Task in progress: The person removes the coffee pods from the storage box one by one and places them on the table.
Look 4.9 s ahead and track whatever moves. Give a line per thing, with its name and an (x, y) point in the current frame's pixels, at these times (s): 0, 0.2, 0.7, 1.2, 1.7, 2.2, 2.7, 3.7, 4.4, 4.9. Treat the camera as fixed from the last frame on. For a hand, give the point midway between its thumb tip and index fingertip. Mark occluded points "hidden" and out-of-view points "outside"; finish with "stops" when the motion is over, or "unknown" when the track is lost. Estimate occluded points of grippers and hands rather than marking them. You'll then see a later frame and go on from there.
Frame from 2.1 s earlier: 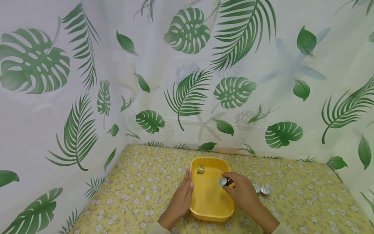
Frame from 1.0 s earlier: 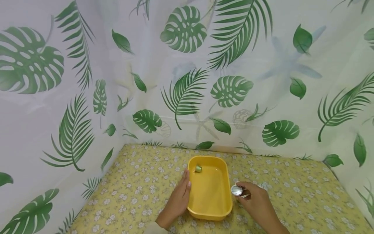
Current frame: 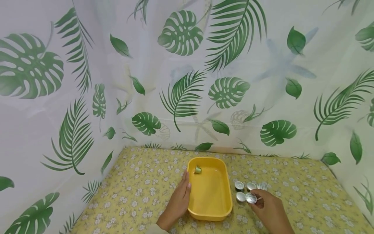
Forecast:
right hand: (250, 192) (252, 194) (254, 197) (253, 198) (253, 195) (253, 194) (257, 195) (226, 174) (213, 163) (207, 159)

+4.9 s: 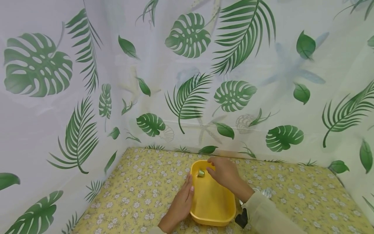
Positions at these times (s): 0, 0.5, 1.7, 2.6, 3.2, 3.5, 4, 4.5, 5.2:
green coffee pod with silver lid: (201, 174) (201, 174) (200, 173) (200, 173) (201, 173) (204, 171) (208, 171) (210, 173) (217, 176)
right hand: (211, 162) (207, 161) (205, 169) (204, 172) (206, 168) (206, 167) (209, 169) (211, 172) (217, 173)

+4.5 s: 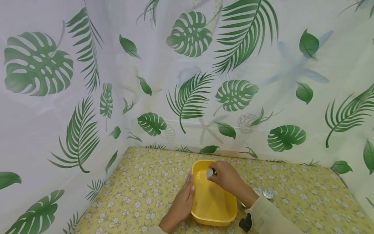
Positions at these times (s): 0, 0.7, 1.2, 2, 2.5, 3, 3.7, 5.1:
green coffee pod with silver lid: (211, 173) (219, 176) (227, 181) (243, 195) (254, 201) (266, 206) (275, 212) (272, 209)
right hand: (212, 172) (218, 173) (227, 176) (242, 188) (251, 194) (262, 199) (271, 204) (268, 202)

